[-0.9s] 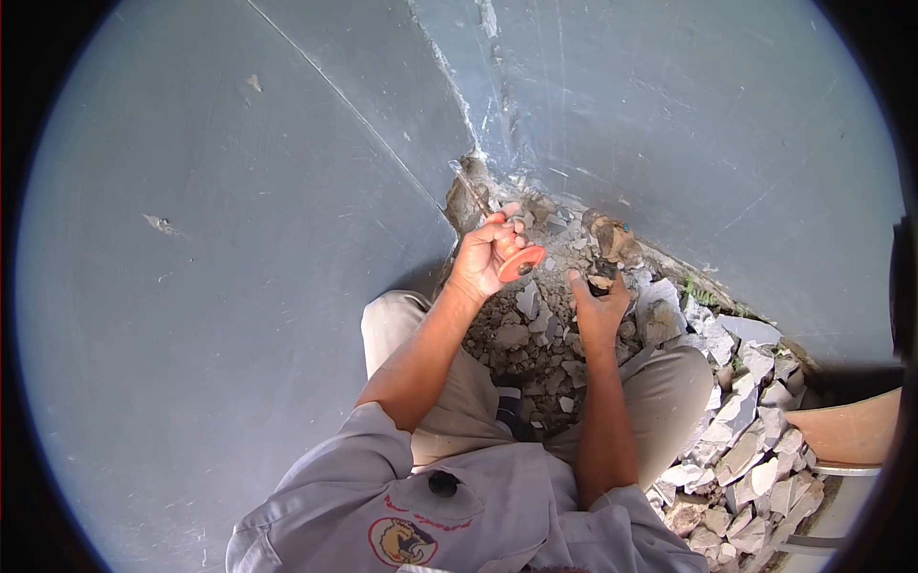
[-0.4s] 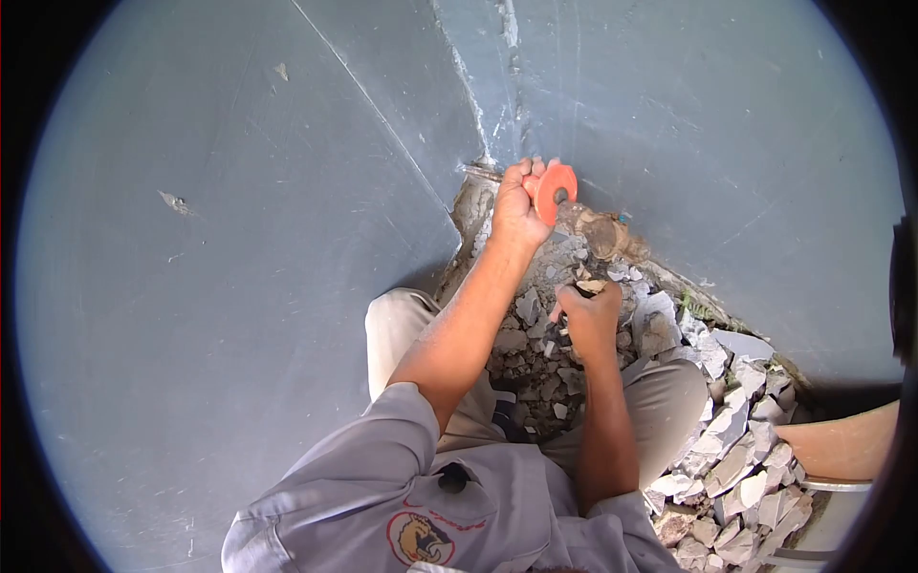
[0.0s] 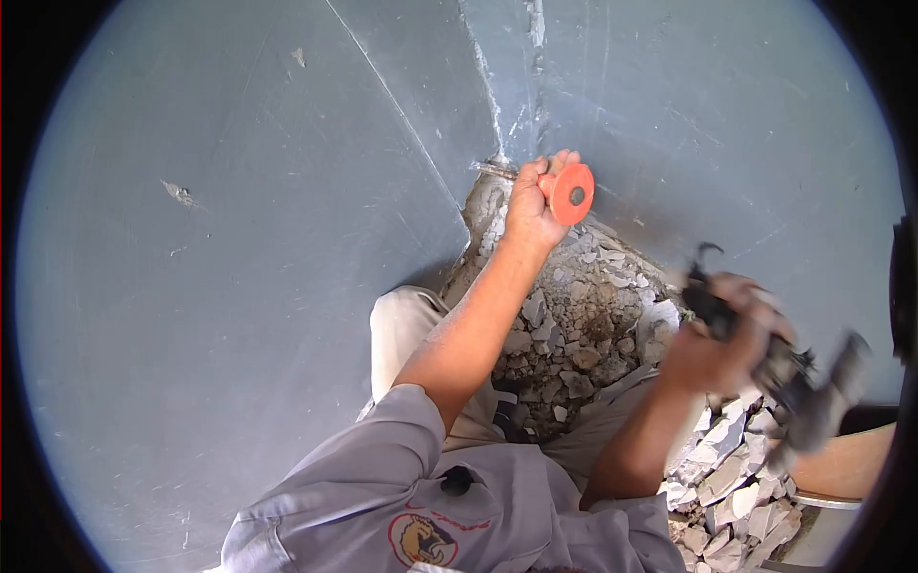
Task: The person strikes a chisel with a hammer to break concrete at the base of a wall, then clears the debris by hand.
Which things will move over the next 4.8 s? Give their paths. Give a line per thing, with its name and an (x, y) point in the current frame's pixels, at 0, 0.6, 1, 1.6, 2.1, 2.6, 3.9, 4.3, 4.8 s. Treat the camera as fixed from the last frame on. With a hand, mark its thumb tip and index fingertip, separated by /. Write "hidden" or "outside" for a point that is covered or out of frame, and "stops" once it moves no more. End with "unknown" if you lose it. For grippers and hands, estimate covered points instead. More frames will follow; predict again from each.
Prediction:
steel chisel with orange hand guard: (534, 180) (534, 174) (535, 174) (533, 175) (533, 174) (532, 180) (593, 280) (599, 295) (615, 272)
hammer with black wrapped handle: (775, 361) (619, 248) (805, 360) (618, 245) (659, 263) (649, 285) hidden hidden (624, 347)
left hand: (539, 160)/(555, 154) (539, 155)/(563, 151) (534, 149)/(561, 148) (533, 148)/(564, 147) (529, 150)/(562, 151) (544, 165)/(541, 168) (608, 283)/(600, 286) (625, 284)/(625, 291) (621, 286)/(658, 286)
right hand: (754, 299)/(759, 301) (580, 279)/(584, 284) (775, 292)/(772, 278) (605, 270)/(609, 266) (615, 273)/(619, 266) (619, 292)/(619, 292) (592, 358)/(598, 358) (596, 364)/(607, 359) (646, 312)/(650, 300)

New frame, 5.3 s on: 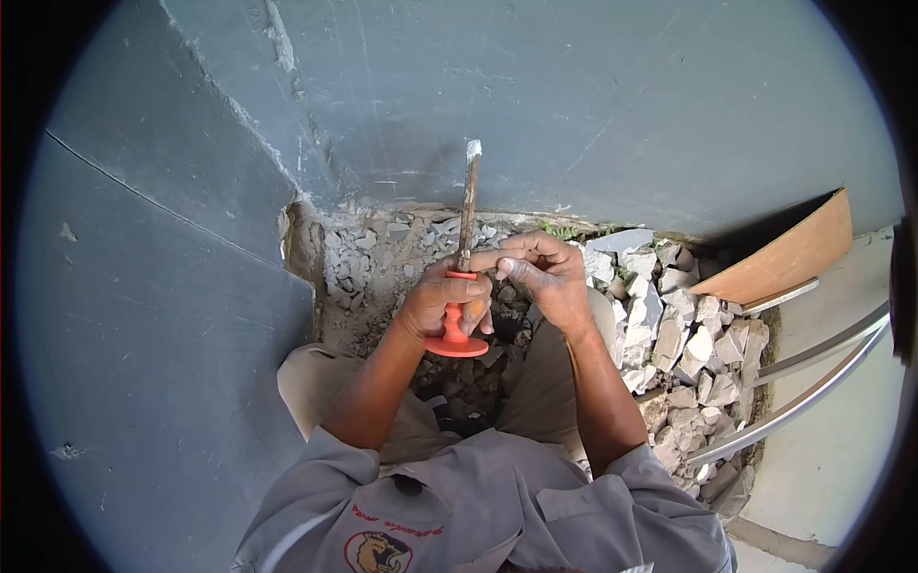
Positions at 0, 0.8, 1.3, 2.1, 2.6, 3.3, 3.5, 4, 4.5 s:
steel chisel with orange hand guard: (463, 265) (467, 266) (439, 245) (371, 279) (359, 282) (354, 287) (356, 281) stops
hammer with black wrapped handle: (507, 320) (507, 320) (507, 320) (494, 319) (499, 290) (484, 297) (481, 291) (492, 283) (490, 282)
left hand: (476, 286)/(511, 260) (488, 290)/(512, 262) (460, 246)/(468, 252) (385, 267)/(389, 263) (372, 268)/(372, 258) (369, 278)/(367, 264) (372, 277)/(370, 263) (376, 275)/(376, 263) (379, 279)/(376, 266)
right hand: (506, 262)/(504, 248) (513, 242)/(508, 252) (499, 279)/(509, 275) (484, 335)/(488, 324) (476, 304)/(484, 290) (470, 309)/(479, 294) (471, 308)/(482, 295) (475, 297)/(489, 283) (475, 296)/(488, 271)

